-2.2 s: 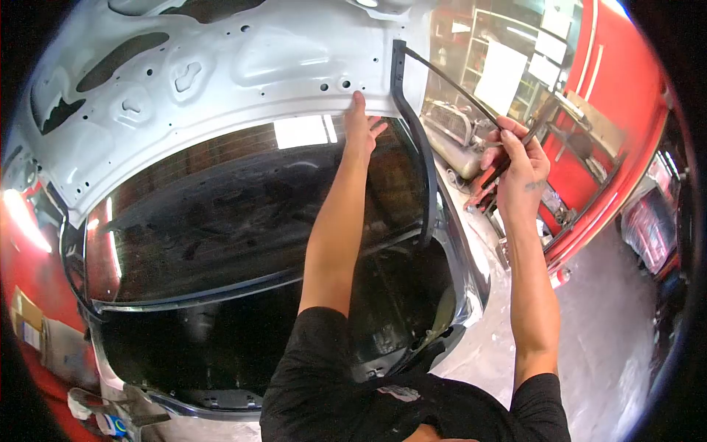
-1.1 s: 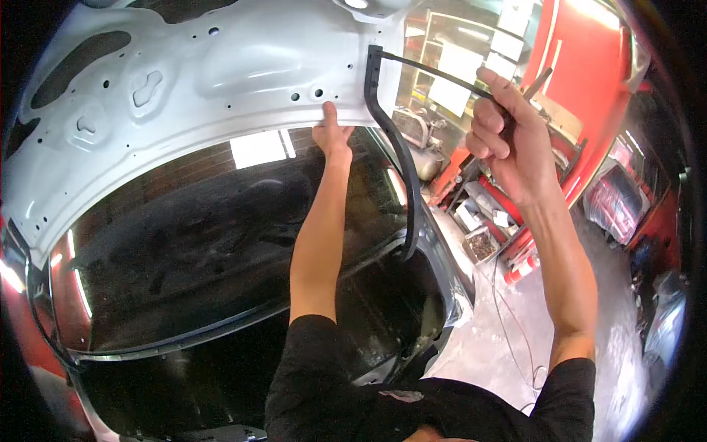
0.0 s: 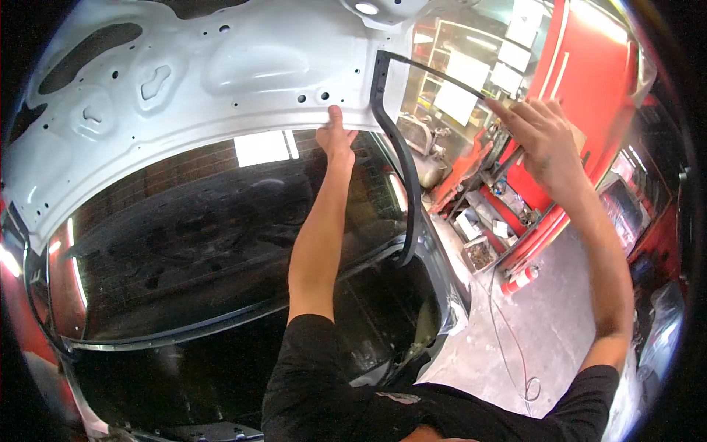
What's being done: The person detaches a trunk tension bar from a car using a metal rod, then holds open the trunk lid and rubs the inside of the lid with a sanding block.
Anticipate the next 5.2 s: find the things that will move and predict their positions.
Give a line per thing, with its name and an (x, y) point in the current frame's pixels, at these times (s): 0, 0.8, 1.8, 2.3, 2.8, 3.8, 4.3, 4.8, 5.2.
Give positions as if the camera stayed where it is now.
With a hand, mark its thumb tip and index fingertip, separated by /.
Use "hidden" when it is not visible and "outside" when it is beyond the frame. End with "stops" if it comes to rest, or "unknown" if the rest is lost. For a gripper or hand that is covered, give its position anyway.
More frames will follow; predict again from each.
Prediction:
metal T-handle socket wrench: (468, 90) (470, 105) (456, 140) (451, 141) (433, 133) (460, 123) (444, 144) (444, 138) (439, 131)
right hand: (519, 133)/(494, 97) (508, 129)/(492, 117) (488, 172)/(482, 157) (488, 167)/(476, 151) (474, 185)/(454, 151) (495, 177)/(487, 155) (482, 176)/(470, 161) (478, 158)/(465, 143) (476, 172)/(458, 143)

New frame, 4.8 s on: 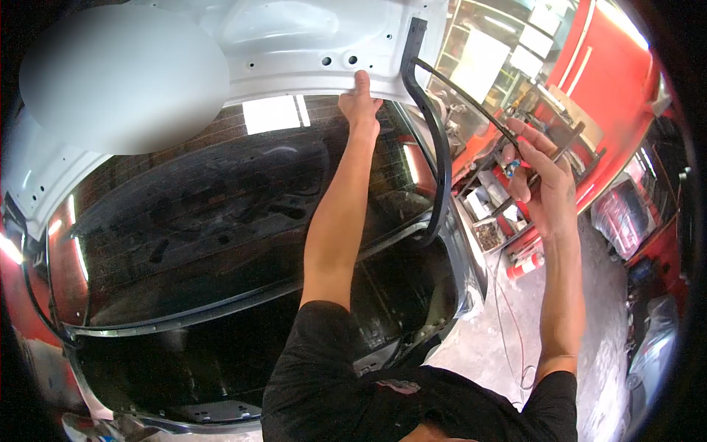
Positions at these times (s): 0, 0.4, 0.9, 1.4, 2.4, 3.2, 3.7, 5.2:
metal T-handle socket wrench: (492, 118) (489, 110) (495, 133) (530, 160) (493, 128) (487, 116) (527, 178) (561, 278)
right hand: (527, 146)/(512, 127) (523, 160)/(510, 126) (528, 174)/(523, 153) (552, 205)/(545, 184) (525, 158)/(513, 142) (524, 160)/(509, 135) (558, 223)/(552, 199) (579, 324)/(579, 311)

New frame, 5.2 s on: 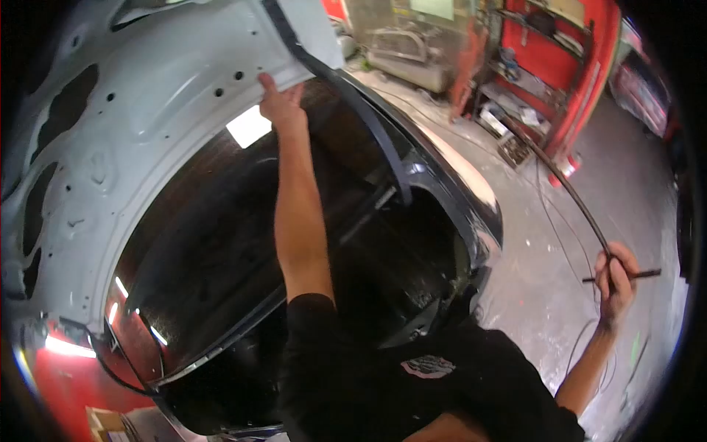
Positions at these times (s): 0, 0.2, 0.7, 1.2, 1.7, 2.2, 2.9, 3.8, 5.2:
metal T-handle socket wrench: (580, 204) (584, 196) (539, 227) (455, 290) hidden hidden hidden hidden hidden
left hand: (260, 76)/(269, 77) (258, 77)/(265, 81) (258, 80)/(265, 78) (290, 152)/(293, 138) (396, 371)/(394, 368) (414, 410)/(417, 410) (420, 390)/(421, 388) (479, 357)/(475, 359) (533, 211)/(523, 213)
right hand: (614, 265)/(612, 247) (616, 264)/(612, 244) (601, 275)/(590, 262) (439, 311)/(431, 309) (402, 265)/(404, 261) (411, 282)/(407, 271) (407, 341)/(397, 339) (533, 295)/(532, 291) (532, 183)/(525, 182)

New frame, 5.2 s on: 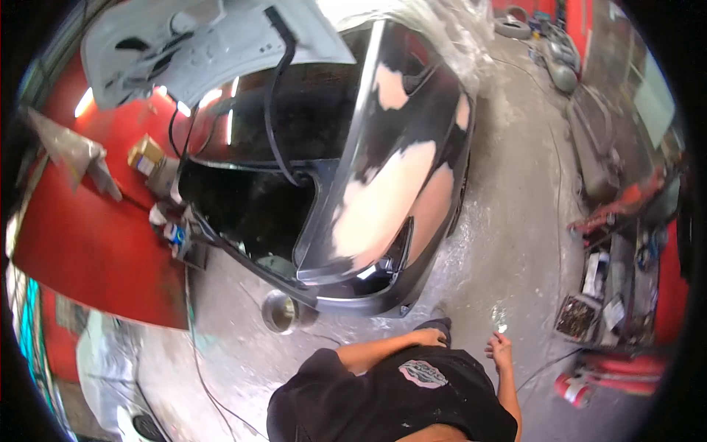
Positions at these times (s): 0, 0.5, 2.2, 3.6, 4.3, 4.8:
left hand: (445, 348)/(446, 338) (461, 266)/(467, 256) unknown
right hand: (490, 339)/(493, 331) (436, 190)/(429, 180) unknown

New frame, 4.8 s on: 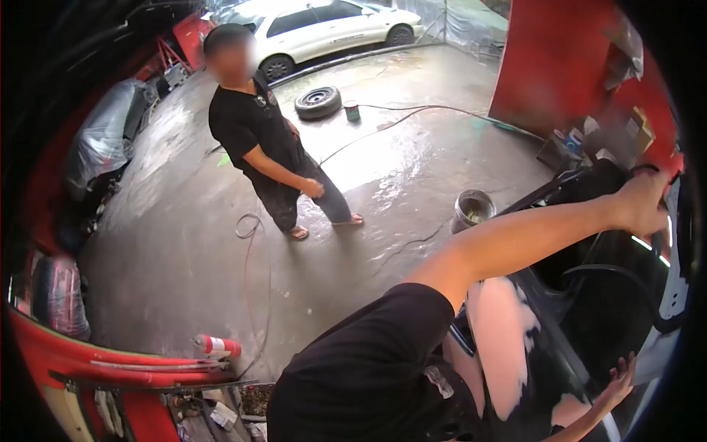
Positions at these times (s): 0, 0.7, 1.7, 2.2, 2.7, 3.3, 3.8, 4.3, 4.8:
left hand: (660, 224)/(658, 190) (658, 240)/(654, 228) (643, 277)/(643, 278) (643, 284)/(636, 283) stops
right hand: (630, 370)/(635, 354) (633, 361)/(636, 351) (644, 363)/(646, 351) (642, 365)/(643, 353) (641, 367)/(646, 351) (644, 362)/(648, 350) (646, 374)/(648, 353) (642, 368)/(637, 360) (643, 365)/(639, 357)

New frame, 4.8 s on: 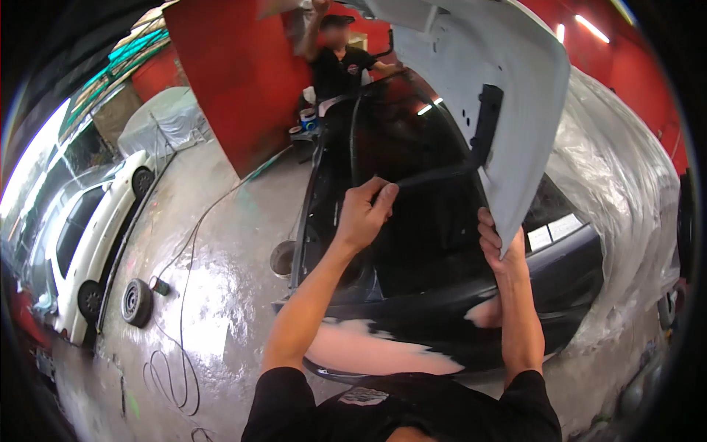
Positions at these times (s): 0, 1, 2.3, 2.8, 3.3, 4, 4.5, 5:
left hand: (394, 186)/(393, 199) (473, 145)/(463, 143) (475, 144)/(465, 139) (473, 143)/(460, 139) (474, 146)/(464, 140) (475, 147)/(465, 138) (476, 149)/(465, 144) (476, 149)/(468, 144)

